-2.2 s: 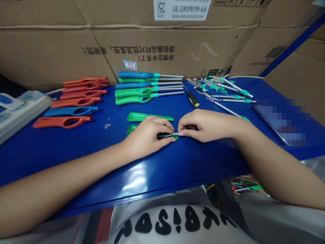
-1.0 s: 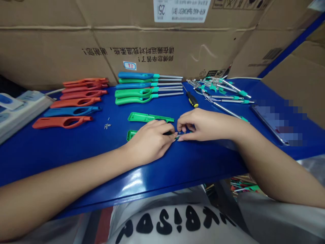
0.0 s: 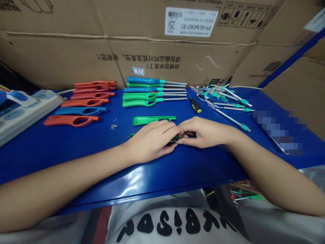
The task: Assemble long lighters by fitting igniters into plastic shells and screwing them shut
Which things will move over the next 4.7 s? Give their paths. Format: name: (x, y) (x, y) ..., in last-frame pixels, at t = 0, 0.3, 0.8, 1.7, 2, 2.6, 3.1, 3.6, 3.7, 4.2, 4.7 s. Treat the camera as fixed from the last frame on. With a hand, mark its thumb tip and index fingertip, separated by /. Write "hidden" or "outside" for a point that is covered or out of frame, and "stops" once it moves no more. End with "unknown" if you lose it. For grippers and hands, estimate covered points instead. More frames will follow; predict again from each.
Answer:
metal igniter tube with teal collar: hidden hidden hidden (185, 141) (185, 141) (184, 141) (183, 141) (190, 138) (192, 138) (199, 135) (200, 137)
left hand: (176, 144)/(180, 136) (163, 142)/(171, 125) (159, 141)/(159, 141) (158, 142)/(164, 136) (159, 150)/(167, 142) (158, 148)/(163, 147) (159, 148)/(164, 148) (158, 149)/(163, 149) (158, 149)/(163, 149) (158, 148)/(165, 145) (156, 148)/(164, 144)
right hand: (178, 143)/(182, 143) (182, 140)/(192, 139) (178, 143)/(189, 141) (177, 147)/(175, 142) (177, 146)/(173, 144) (181, 144)/(177, 144) (183, 146)/(178, 147) (178, 148)/(178, 149) (178, 149)/(176, 148) (210, 98)/(204, 89) (205, 101)/(201, 98)

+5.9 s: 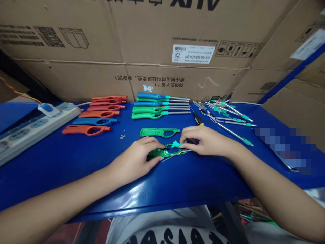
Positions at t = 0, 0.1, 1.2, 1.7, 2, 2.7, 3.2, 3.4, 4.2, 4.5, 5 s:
metal igniter tube with teal collar: hidden hidden hidden hidden (192, 148) (201, 147) (202, 146) (202, 146) (204, 147) stops
small teal plastic trigger: (176, 144) (172, 148) (168, 150) (170, 151) (170, 152) (169, 151) (169, 149) (168, 149) (171, 149) stops
left hand: (162, 156)/(166, 150) (162, 156)/(165, 150) (161, 157)/(164, 151) (164, 157)/(171, 149) (162, 157)/(171, 150) (161, 157)/(170, 147) (162, 156)/(169, 144) (159, 155)/(169, 143) (162, 155)/(169, 147) stops
right hand: (181, 147)/(182, 147) (179, 150)/(179, 152) (177, 153)/(176, 155) (176, 153)/(176, 149) (184, 131)/(180, 132) (227, 101)/(220, 94) (214, 109)/(213, 103) (210, 111)/(212, 103) (202, 113)/(202, 111) (203, 111)/(203, 111) (205, 109)/(203, 113)

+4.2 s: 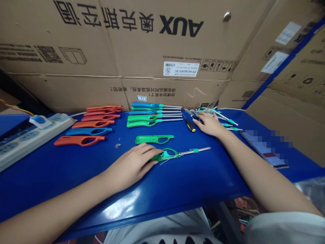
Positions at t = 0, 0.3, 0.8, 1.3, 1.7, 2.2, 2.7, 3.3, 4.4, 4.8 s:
left hand: (157, 161)/(164, 153) (155, 162)/(163, 154) (154, 162)/(164, 154) (156, 162)/(165, 154) (157, 161)/(165, 155) (157, 162)/(165, 156) (157, 162)/(166, 156) (156, 161)/(165, 155) (152, 148)/(153, 162) (156, 148)/(154, 159)
right hand: (193, 120)/(194, 117) (194, 118)/(195, 118) (195, 116)/(194, 120) (198, 114)/(193, 113) (190, 119)/(184, 118) (194, 122)/(186, 118) (193, 120)/(192, 120) (195, 118)/(194, 119) (159, 158)/(162, 150) (167, 162)/(165, 163)

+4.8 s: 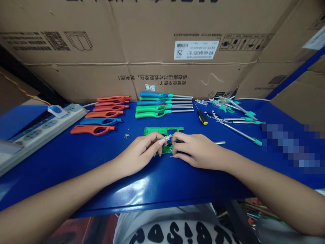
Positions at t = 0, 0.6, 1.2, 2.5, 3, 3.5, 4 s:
left hand: (165, 140)/(163, 151) (167, 144)/(168, 143) (167, 145)/(167, 144) (169, 146)/(170, 143) (167, 145)/(170, 143) (168, 145)/(170, 145) (168, 146)/(171, 146)
right hand: (176, 154)/(174, 155) (172, 143)/(171, 144) (172, 142)/(174, 144) (172, 143)/(174, 146) (169, 141)/(174, 145) (170, 139)/(175, 143) (170, 140)/(175, 145)

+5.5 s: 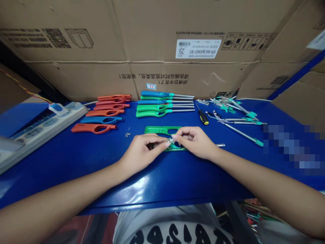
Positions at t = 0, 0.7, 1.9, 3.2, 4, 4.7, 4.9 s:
green lighter shell half (base): (167, 148) (164, 146) (159, 148) (160, 147) (166, 146) stops
metal igniter tube with teal collar: (209, 145) (209, 145) (203, 143) (193, 145) hidden hidden hidden
small silver igniter piece: (170, 141) (163, 147) (162, 147) (164, 147) hidden hidden hidden
left hand: (170, 144)/(171, 144) (162, 149)/(162, 148) (159, 147)/(161, 150) (162, 150)/(164, 148) (163, 153)/(175, 151) stops
right hand: (170, 138)/(175, 143) (174, 128)/(172, 138) (171, 148)/(165, 149) (183, 149)/(179, 144) (183, 149)/(181, 151) (184, 146)/(183, 148) (184, 146)/(183, 148)

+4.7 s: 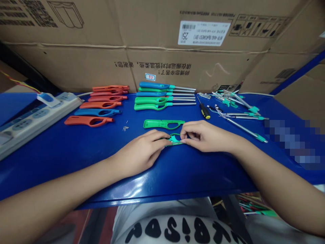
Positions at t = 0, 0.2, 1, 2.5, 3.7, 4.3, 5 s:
green lighter shell half (cover): (164, 124) (164, 124) (164, 124) (164, 124) (167, 127) (167, 130) (168, 136)
left hand: (164, 147)/(175, 146) (164, 147)/(176, 145) (165, 146)/(175, 144) (163, 145)/(176, 144) (160, 136)/(166, 125) (159, 137)/(163, 128) (161, 142)/(166, 136)
right hand: (184, 141)/(183, 143) (184, 141)/(183, 143) (190, 140)/(188, 139) (188, 140)/(190, 139) (182, 129)/(180, 121) (182, 140)/(175, 124) (182, 139)/(172, 128)

